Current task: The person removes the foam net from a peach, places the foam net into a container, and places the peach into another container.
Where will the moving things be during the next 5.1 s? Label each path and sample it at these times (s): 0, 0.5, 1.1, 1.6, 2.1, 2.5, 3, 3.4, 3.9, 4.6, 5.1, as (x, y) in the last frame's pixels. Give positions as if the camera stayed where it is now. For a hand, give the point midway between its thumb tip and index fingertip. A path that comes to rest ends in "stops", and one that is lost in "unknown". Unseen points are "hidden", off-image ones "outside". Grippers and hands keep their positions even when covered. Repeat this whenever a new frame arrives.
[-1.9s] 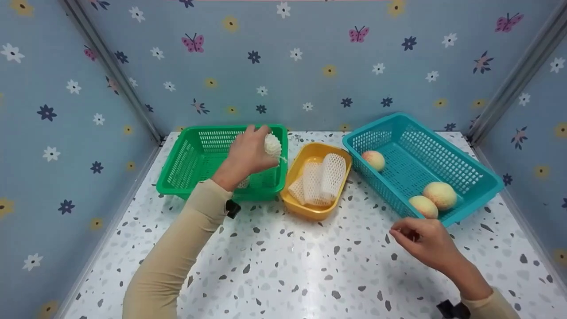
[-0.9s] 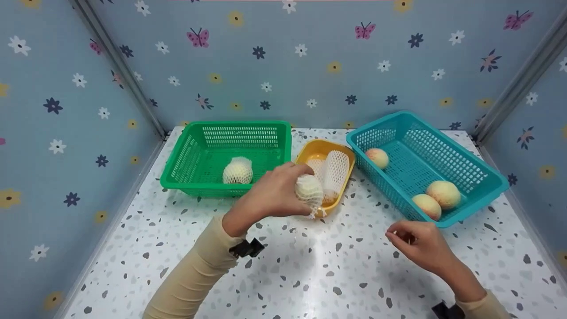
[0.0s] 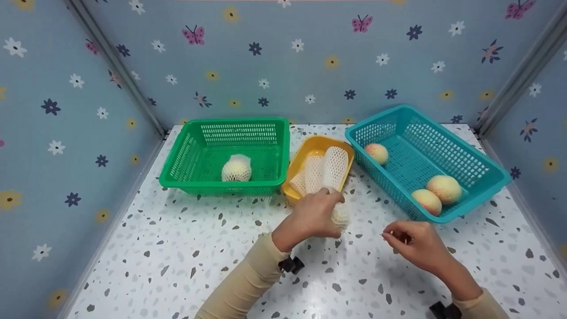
red peach: (337, 217) (339, 228) (337, 232) (337, 241) (337, 241) (337, 240) (335, 241) (335, 241) (334, 241) (338, 239) (341, 238)
white foam net: (339, 216) (343, 228) (341, 232) (337, 243) (337, 241) (337, 240) (334, 239) (334, 239) (331, 238) (336, 236) (340, 235)
left hand: (334, 214) (335, 224) (335, 226) (339, 218) (336, 223) (334, 226) (317, 228) (306, 228) (303, 232) stops
right hand: (376, 233) (375, 233) (374, 234) (374, 235) (370, 238) (371, 233) (356, 235) (338, 230) (330, 234) (338, 223) (341, 217)

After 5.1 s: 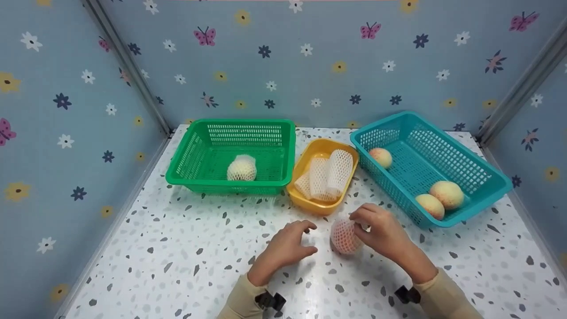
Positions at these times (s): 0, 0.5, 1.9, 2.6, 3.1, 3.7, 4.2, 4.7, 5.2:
red peach: (346, 239) (349, 241) (362, 254) stops
white foam net: (345, 236) (348, 234) (354, 216) (354, 201) (356, 190) (346, 169) (332, 145) (319, 156) (316, 171)
right hand: (347, 218) (349, 214) (363, 201) (368, 201) (372, 202) (361, 182) (338, 160) (319, 162) (313, 176)

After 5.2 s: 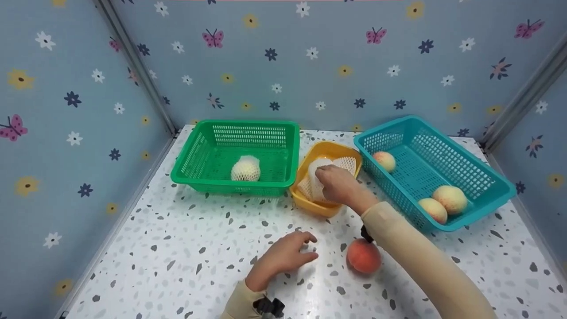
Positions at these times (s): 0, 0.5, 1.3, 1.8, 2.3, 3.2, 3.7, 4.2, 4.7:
right hand: (316, 178) (315, 189) (311, 188) (311, 189) (309, 189) (311, 189) (310, 184) (318, 201) (342, 227)

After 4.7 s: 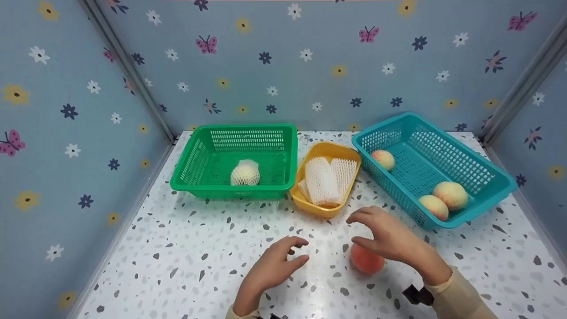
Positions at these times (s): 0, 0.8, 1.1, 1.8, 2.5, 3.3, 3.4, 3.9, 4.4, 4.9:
red peach: (367, 258) (364, 256) (364, 257) (381, 232) (416, 180) (418, 178) (417, 178) (419, 173) (416, 179) (417, 180)
left hand: (303, 245) (302, 249) (302, 250) (305, 251) (309, 252) (310, 254) (310, 254) (310, 254) (308, 254) (305, 254)
right hand: (342, 228) (346, 252) (346, 255) (365, 229) (398, 177) (400, 173) (399, 173) (402, 167) (400, 171) (400, 172)

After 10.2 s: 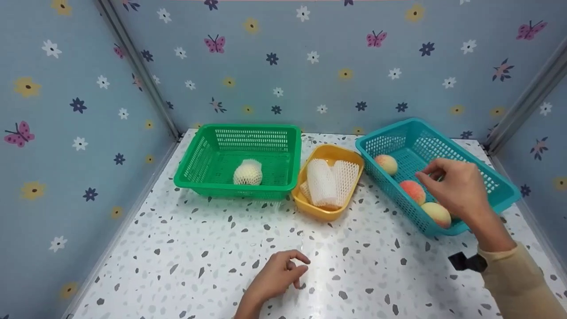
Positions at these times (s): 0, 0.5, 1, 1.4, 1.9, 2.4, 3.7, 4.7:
pale peach in foam net: (248, 174) (248, 174) (248, 174) (248, 174) (248, 174) (248, 174) (253, 172) (260, 158)
left hand: (303, 261) (293, 266) (273, 236) (252, 193) (244, 161) (245, 153) (251, 165) (259, 151)
right hand: (412, 173) (399, 206) (386, 235) (375, 251) (370, 264) (371, 265) (368, 266) (367, 268)

